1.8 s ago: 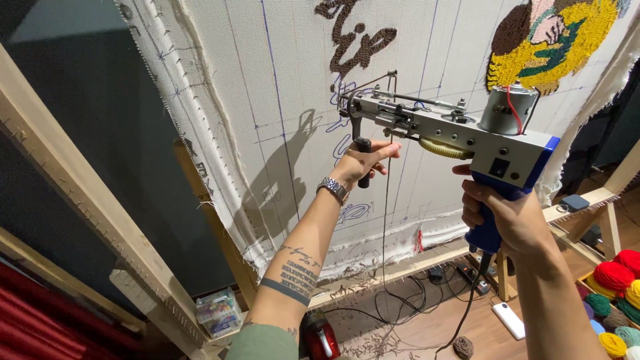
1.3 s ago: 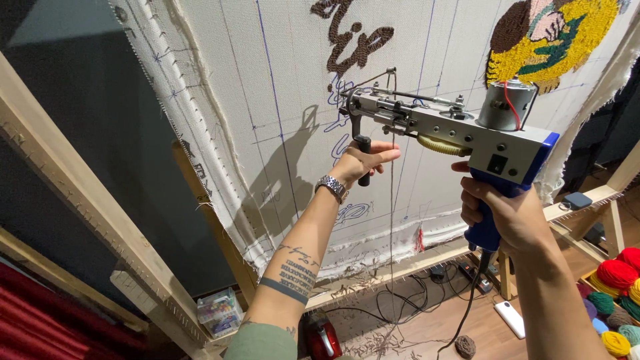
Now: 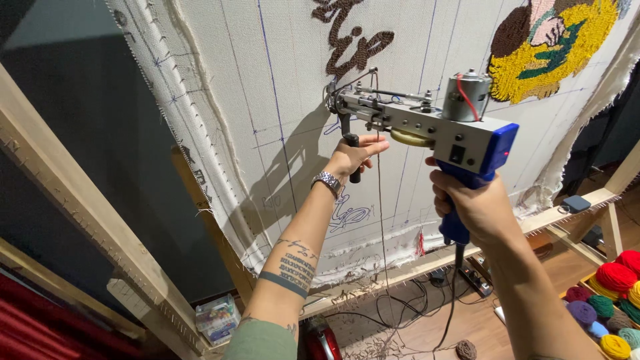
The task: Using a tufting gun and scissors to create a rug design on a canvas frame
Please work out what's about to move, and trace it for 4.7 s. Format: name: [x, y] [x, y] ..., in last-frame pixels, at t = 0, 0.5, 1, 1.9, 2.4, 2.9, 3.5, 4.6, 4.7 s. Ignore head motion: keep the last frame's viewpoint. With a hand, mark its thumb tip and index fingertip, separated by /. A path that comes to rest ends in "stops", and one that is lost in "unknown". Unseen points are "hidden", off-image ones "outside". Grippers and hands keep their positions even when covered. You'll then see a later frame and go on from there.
silver and blue tufting gun: [438, 131] [419, 128] [420, 120] [455, 129] [474, 129] [477, 136] [458, 135] [412, 129] [412, 130]
left hand: [388, 145]/[383, 139] [374, 137]/[368, 133] [370, 129]/[365, 125] [390, 143]/[396, 135] [391, 137]/[402, 137] [402, 155]/[401, 161] [396, 159]/[390, 162] [373, 131]/[368, 129] [373, 131]/[368, 128]
right hand: [430, 173]/[429, 167] [405, 171]/[409, 170] [409, 161]/[410, 160] [450, 178]/[441, 163] [471, 182]/[455, 164] [478, 188]/[463, 169] [456, 183]/[444, 169] [404, 168]/[402, 167] [404, 164]/[403, 166]

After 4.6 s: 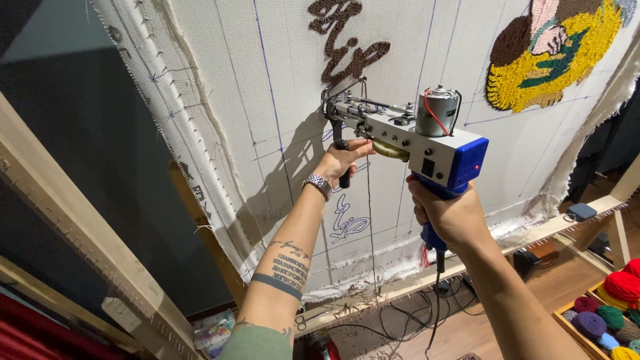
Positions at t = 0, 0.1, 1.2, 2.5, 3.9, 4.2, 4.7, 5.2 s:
silver and blue tufting gun: [418, 144] [418, 145] [425, 135] [491, 167] [461, 172] [459, 170] [451, 166] [419, 164]
left hand: [376, 145]/[371, 143] [376, 145]/[371, 141] [378, 141]/[372, 135] [409, 167]/[410, 155] [395, 194]/[387, 198] [396, 192]/[388, 195] [395, 185]/[389, 181] [378, 164]/[372, 158]
right hand: [411, 187]/[409, 186] [411, 183]/[411, 185] [416, 180]/[416, 181] [488, 219]/[473, 199] [463, 219]/[452, 204] [460, 217]/[452, 202] [448, 214]/[444, 203] [415, 206]/[412, 202]

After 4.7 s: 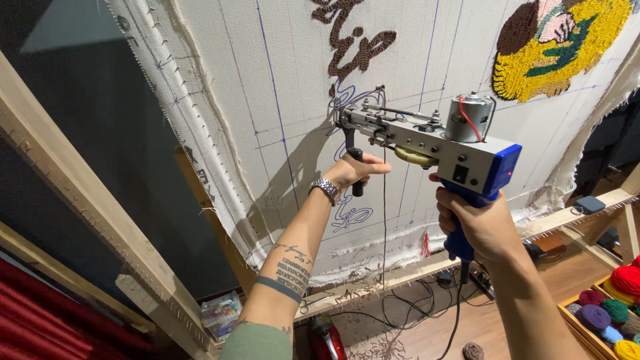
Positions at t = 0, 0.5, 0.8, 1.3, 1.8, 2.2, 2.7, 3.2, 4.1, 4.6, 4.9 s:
silver and blue tufting gun: [442, 150] [414, 149] [413, 148] [412, 140] [422, 136] [461, 151] [483, 144] [460, 151] [420, 142] [416, 137] [417, 129]
left hand: [390, 170]/[385, 167] [376, 150]/[370, 145] [374, 146]/[369, 141] [375, 140]/[371, 131] [379, 142]/[377, 132] [392, 159]/[401, 156] [404, 149]/[410, 144] [397, 165]/[400, 165] [379, 142]/[376, 138] [374, 137]/[370, 132] [374, 131]/[370, 127]
right hand: [435, 194]/[431, 184] [406, 187]/[403, 183] [402, 183]/[399, 183] [402, 177]/[400, 178] [408, 178]/[405, 170] [457, 199]/[447, 180] [477, 197]/[464, 177] [455, 197]/[446, 182] [409, 183]/[407, 177] [401, 177]/[401, 177] [401, 169]/[402, 170]

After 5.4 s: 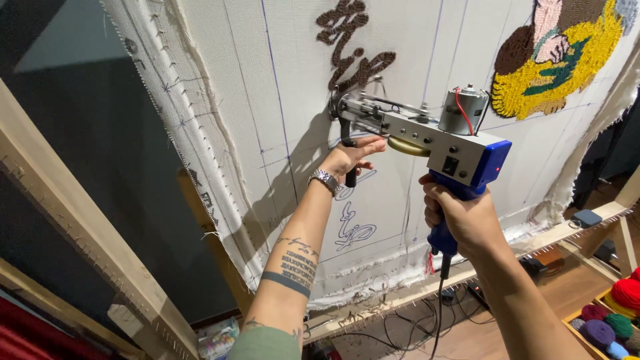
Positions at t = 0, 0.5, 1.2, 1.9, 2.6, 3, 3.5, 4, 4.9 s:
silver and blue tufting gun: [433, 143] [459, 150] [506, 164] [459, 183] [323, 227] [338, 225] [355, 229] [361, 235] [366, 244]
left hand: [383, 146]/[380, 141] [399, 161]/[401, 148] [422, 164]/[423, 167] [368, 192]/[382, 195] [273, 268]/[281, 292] [287, 265]/[294, 272] [300, 263]/[309, 258] [306, 272]/[314, 266] [309, 280]/[310, 277]
right hand: [422, 189]/[422, 188] [456, 200]/[448, 187] [505, 221]/[486, 195] [505, 212]/[472, 213] [344, 133]/[348, 129] [352, 133]/[351, 137] [348, 112]/[350, 101] [375, 121]/[368, 116] [360, 139]/[343, 108]

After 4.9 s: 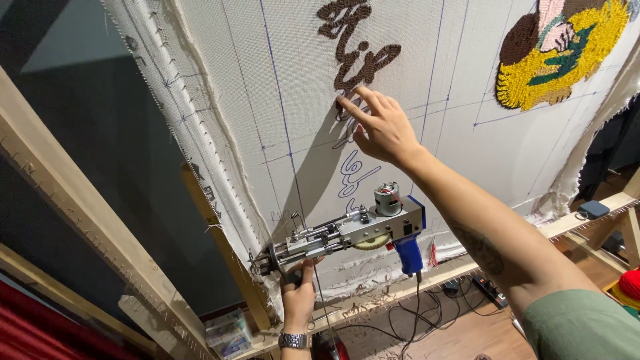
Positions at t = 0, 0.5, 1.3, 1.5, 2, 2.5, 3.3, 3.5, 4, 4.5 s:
silver and blue tufting gun: [365, 232] [369, 236] [405, 202] [436, 203] [474, 202] [490, 165] [484, 145] [480, 145] [462, 143] [437, 145]
left hand: [309, 266]/[311, 265] [313, 270]/[316, 268] [337, 230]/[347, 229] [362, 224]/[367, 224] [394, 227]/[397, 230] [411, 181]/[410, 191] [411, 155]/[409, 160] [409, 155]/[406, 161] [400, 150]/[391, 154] [384, 144]/[378, 147]
right hand: [357, 127]/[340, 97] [363, 131]/[338, 102] [449, 233]/[432, 236] [458, 227]/[457, 238] [488, 236]/[484, 240] [503, 215]/[490, 210] [488, 191]/[483, 189] [485, 191]/[481, 189] [462, 184]/[470, 195] [431, 183]/[441, 199]

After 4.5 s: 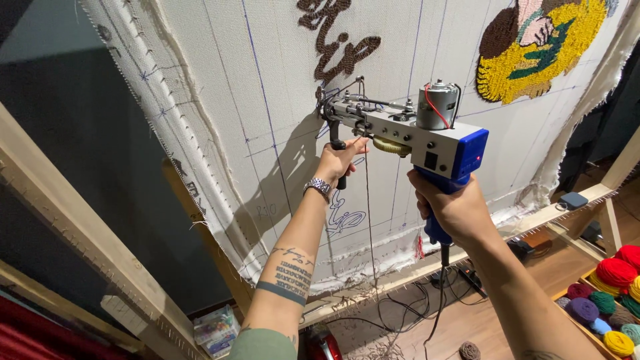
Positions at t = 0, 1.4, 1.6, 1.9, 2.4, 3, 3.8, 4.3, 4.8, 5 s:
silver and blue tufting gun: [417, 139] [427, 126] [440, 129] [466, 137] [490, 141] [459, 147] [432, 141] [412, 138] [412, 130] [413, 127]
left hand: [366, 138]/[361, 142] [368, 127]/[366, 125] [378, 140]/[380, 128] [392, 154]/[398, 150] [406, 153]/[403, 151] [395, 168]/[391, 166] [380, 154]/[378, 153] [367, 143]/[364, 141] [368, 135]/[364, 131] [368, 130]/[365, 127]
right hand: [410, 176]/[420, 192] [418, 162]/[420, 171] [436, 170]/[432, 166] [467, 188]/[458, 174] [485, 192]/[474, 177] [459, 194]/[454, 179] [429, 182]/[428, 178] [406, 177]/[408, 182] [406, 169]/[410, 175] [405, 165]/[410, 172]

